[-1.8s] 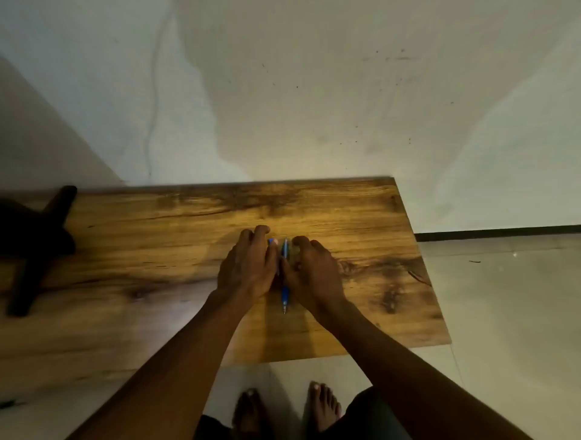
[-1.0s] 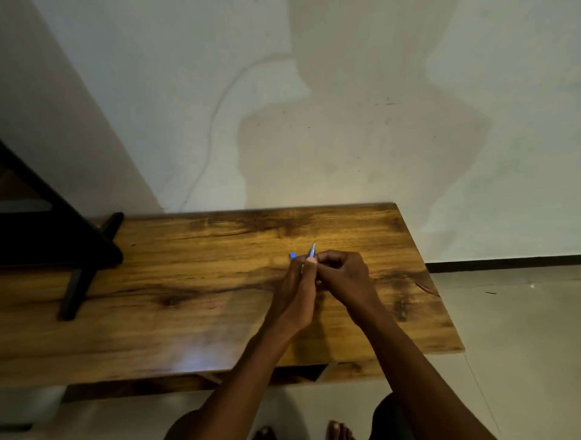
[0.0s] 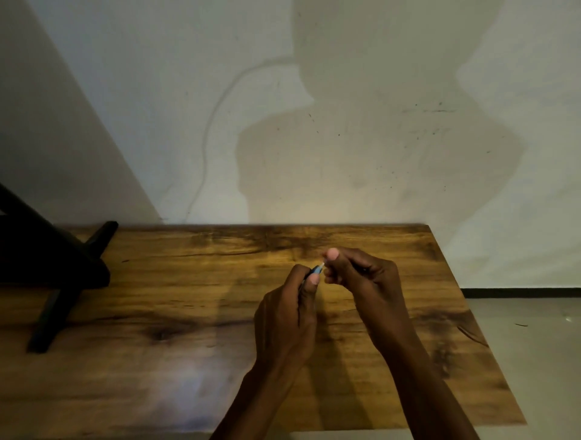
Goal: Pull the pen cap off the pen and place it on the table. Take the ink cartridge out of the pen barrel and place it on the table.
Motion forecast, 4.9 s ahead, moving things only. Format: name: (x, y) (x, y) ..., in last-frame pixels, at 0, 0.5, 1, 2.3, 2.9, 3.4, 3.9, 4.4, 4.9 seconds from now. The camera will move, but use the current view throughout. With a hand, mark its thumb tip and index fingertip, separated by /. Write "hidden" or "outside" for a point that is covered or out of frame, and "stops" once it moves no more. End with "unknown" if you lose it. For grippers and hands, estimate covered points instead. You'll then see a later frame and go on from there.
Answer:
blue pen (mechanical pencil): (311, 275) (312, 288) (316, 291) (288, 292) (274, 290) (291, 308) (296, 315) (284, 315) (282, 316)
small blue tube cap: (310, 285) (310, 285) (310, 285) (310, 285) (304, 287) (315, 293) (320, 300) (325, 307) (330, 314)
small white eraser plug: (322, 264) (320, 277) (325, 281) hidden hidden hidden hidden hidden hidden
left hand: (314, 275)/(320, 280) (314, 289)/(323, 287) (320, 291)/(329, 292) (286, 292)/(301, 292) (279, 289)/(290, 296) (304, 301)/(316, 301) (317, 311)/(322, 308) (313, 308)/(311, 315) (307, 308)/(308, 313)
right hand: (334, 256)/(324, 251) (348, 291)/(353, 290) (332, 274)/(327, 272) (342, 304)/(342, 299) (300, 302)/(306, 291) (311, 311)/(310, 289) (329, 295)/(319, 295) (332, 287)/(326, 281) (335, 292)/(326, 289)

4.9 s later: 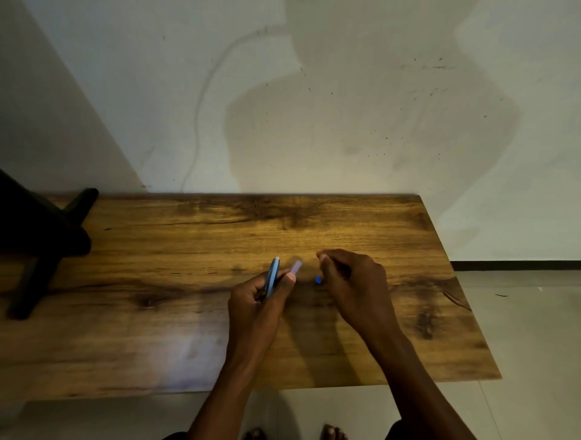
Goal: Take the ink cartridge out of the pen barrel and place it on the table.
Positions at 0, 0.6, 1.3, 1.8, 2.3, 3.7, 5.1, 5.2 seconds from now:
blue pen (mechanical pencil): (271, 281) (273, 284) (285, 274) hidden hidden (273, 299) (299, 270) (299, 269)
clear refill tube: (294, 270) (299, 283) (296, 274) (294, 258) (289, 246) (250, 274) stops
thin dark refill lead: hidden hidden hidden hidden hidden (330, 256) (340, 226) (337, 227)
left hand: (296, 272)/(297, 278) (275, 278)/(270, 257) (303, 285)/(283, 248) (297, 256)/(301, 248) (286, 239)/(295, 243) (258, 274)/(245, 263) (301, 269)/(303, 258) (302, 269)/(303, 258)
right hand: (324, 258)/(316, 256) (315, 266)/(315, 257) (319, 261)/(317, 251) (317, 262)/(306, 256) (316, 260)/(309, 257) (336, 257)/(331, 251) (340, 237)/(339, 224) (338, 239)/(337, 225)

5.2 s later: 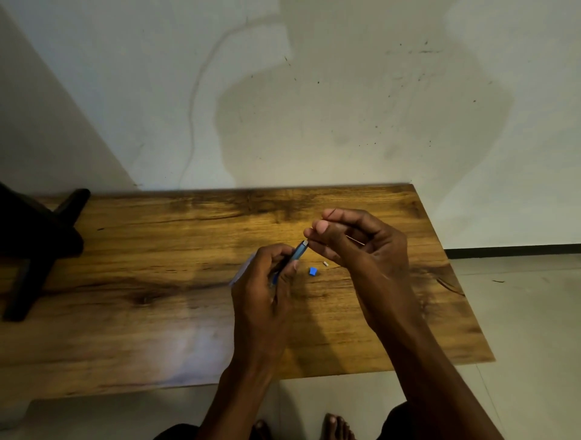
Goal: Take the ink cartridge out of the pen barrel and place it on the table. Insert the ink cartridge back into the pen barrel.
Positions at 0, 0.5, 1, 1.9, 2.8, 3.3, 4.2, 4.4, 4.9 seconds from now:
small white eraser plug: (326, 264) (326, 264) (326, 264) (326, 264) (323, 242) (322, 228) (315, 238) (311, 234) hidden
left hand: (294, 261)/(294, 249) (293, 257)/(295, 245) (293, 258)/(294, 245) (292, 255)/(291, 242) (294, 259)/(284, 235) (302, 263)/(293, 241) (304, 265)/(301, 246) stops
right hand: (326, 229)/(326, 216) (321, 230)/(322, 215) (318, 232)/(318, 220) (329, 231)/(318, 222) (332, 266)/(328, 268) (334, 232)/(326, 228) (323, 237)/(315, 228) (319, 234)/(312, 225) (321, 234)/(310, 220)

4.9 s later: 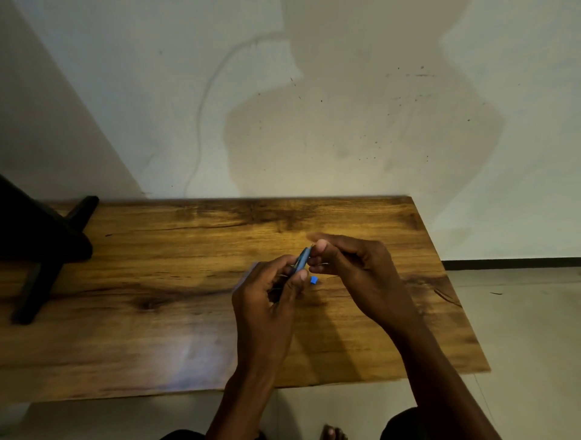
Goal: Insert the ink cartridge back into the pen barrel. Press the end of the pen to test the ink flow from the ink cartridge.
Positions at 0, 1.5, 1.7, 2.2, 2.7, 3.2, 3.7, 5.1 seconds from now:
blue pen (mechanical pencil): (299, 266) (308, 262) (307, 262) (314, 259) (377, 258) (396, 252) (396, 253) (409, 248)
translucent pen end cap: hidden (325, 232) (319, 238) (328, 235) (399, 213) (440, 222) (443, 228) (469, 216)
left hand: (303, 270)/(304, 254) (311, 271)/(306, 251) (310, 267)/(306, 250) (320, 269)/(307, 240) (276, 257)/(292, 257) (277, 271)/(316, 266) (327, 290)/(351, 278) (361, 312)/(361, 280)
right hand: (322, 244)/(312, 231) (328, 241)/(324, 222) (326, 243)/(320, 225) (318, 251)/(305, 250) (406, 203)/(384, 236) (438, 206)/(428, 245) (442, 212)/(431, 250) (465, 202)/(439, 251)

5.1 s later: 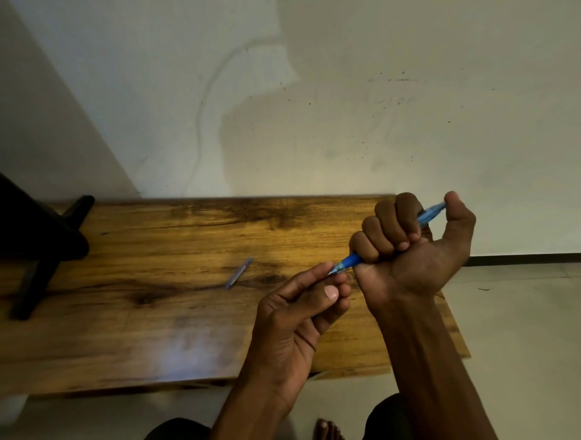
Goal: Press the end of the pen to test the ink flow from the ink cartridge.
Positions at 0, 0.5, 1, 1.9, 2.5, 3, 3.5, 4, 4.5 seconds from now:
left hand: (344, 298)/(344, 269) (342, 303)/(346, 270) (326, 287)/(346, 274) (333, 301)/(349, 274) (333, 308)/(350, 278) (331, 306)/(351, 277) (331, 305)/(351, 279) (334, 306)/(350, 279) (320, 305)/(335, 288)
right hand: (439, 196)/(413, 240) (438, 198)/(418, 238) (434, 201)/(419, 240) (446, 197)/(421, 239) (442, 197)/(422, 240) (447, 195)/(422, 239) (450, 192)/(417, 239) (439, 200)/(425, 242) (439, 204)/(424, 241)

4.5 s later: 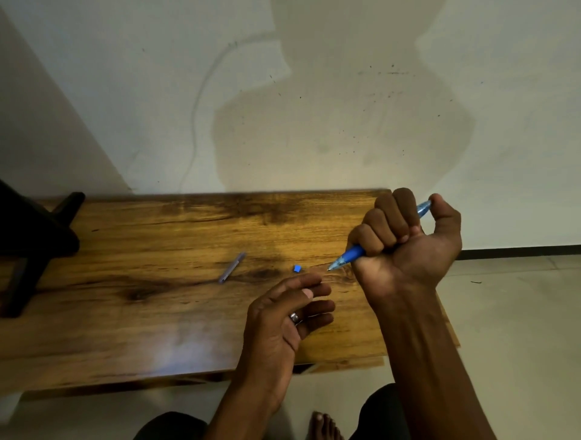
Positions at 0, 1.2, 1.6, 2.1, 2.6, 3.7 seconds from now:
blue pen (mechanical pencil): (379, 236) (383, 232) (381, 234) (384, 232) (380, 230) (308, 264)
translucent pen end cap: (427, 205) (434, 197) (431, 200) (435, 198) (430, 192) (316, 238)
left hand: (311, 296)/(325, 280) (318, 298)/(326, 282) (324, 293)/(338, 272) (324, 293)/(344, 271) (322, 283)/(342, 267) (302, 289)/(308, 288)
right hand: (426, 195)/(411, 231) (431, 187)/(412, 228) (429, 190)/(411, 228) (432, 189)/(411, 228) (435, 183)/(408, 226) (303, 254)/(299, 267)

